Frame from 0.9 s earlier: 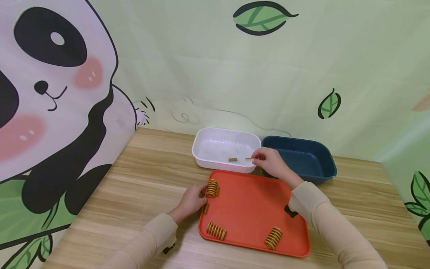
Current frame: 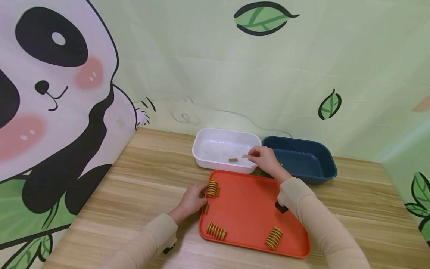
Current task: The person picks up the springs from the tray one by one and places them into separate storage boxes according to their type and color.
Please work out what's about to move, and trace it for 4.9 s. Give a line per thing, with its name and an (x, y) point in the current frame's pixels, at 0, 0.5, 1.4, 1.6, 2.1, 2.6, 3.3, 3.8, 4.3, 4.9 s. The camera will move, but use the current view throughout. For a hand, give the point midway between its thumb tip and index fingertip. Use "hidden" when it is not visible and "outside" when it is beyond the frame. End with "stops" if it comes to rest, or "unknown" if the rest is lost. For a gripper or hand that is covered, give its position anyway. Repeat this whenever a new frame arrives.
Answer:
small gold spring: (245, 156) (244, 156) (236, 155) (235, 156) (234, 155) (231, 154) (229, 159) stops
right hand: (243, 155) (241, 154) (234, 154) (234, 154) (232, 154) (229, 153) (227, 156) (223, 155) stops

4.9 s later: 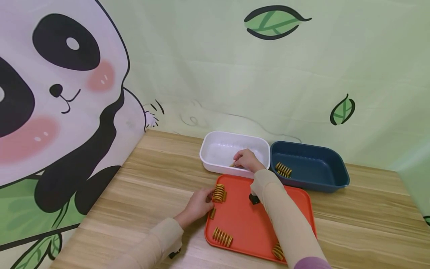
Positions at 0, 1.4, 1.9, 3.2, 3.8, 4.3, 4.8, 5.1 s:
right hand: (230, 160) (233, 157) (236, 159) (241, 172) (247, 180) (252, 193) (257, 203) (260, 208)

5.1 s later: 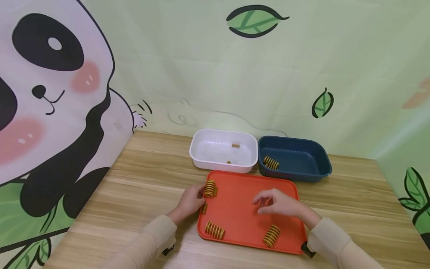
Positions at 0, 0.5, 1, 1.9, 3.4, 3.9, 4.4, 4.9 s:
large yellow spring: (271, 236) (271, 236) (271, 236) (271, 235) (271, 221) (272, 211) (273, 200) (274, 189)
right hand: (250, 201) (254, 206) (257, 215) (263, 226) (264, 214) (266, 205) (266, 196) (267, 187)

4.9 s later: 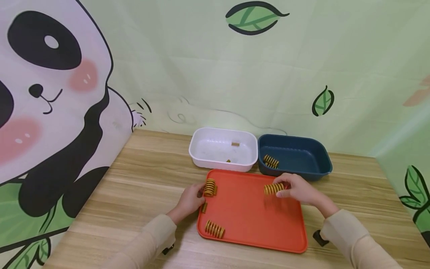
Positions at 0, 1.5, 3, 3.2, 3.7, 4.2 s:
large yellow spring: (274, 188) (281, 166) (286, 157) (286, 157) stops
right hand: (267, 186) (274, 164) (279, 157) stops

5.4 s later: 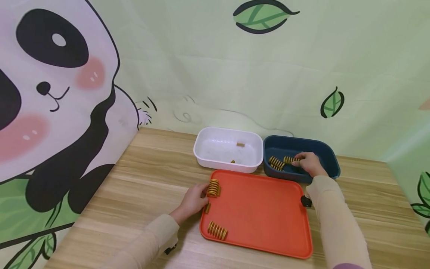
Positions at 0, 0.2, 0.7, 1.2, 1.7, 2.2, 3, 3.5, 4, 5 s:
right hand: (285, 158) (285, 159) (286, 156) (291, 155) (292, 155) (291, 158) (289, 175) (290, 182) (291, 187) (292, 190)

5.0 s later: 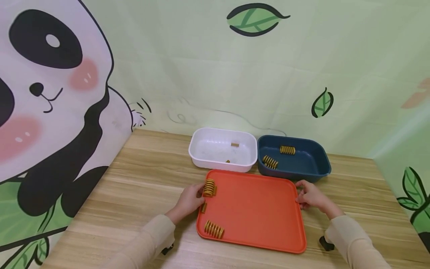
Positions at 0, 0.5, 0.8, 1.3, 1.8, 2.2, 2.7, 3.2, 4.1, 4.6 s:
large yellow spring: (209, 188) (209, 188) (209, 188) (209, 187) (210, 187) (213, 187) (214, 188) (214, 186) (215, 174) (214, 167)
left hand: (204, 187) (208, 187) (208, 185) (210, 184) (209, 185) (210, 186) (210, 186) (210, 183) (212, 172) (211, 165)

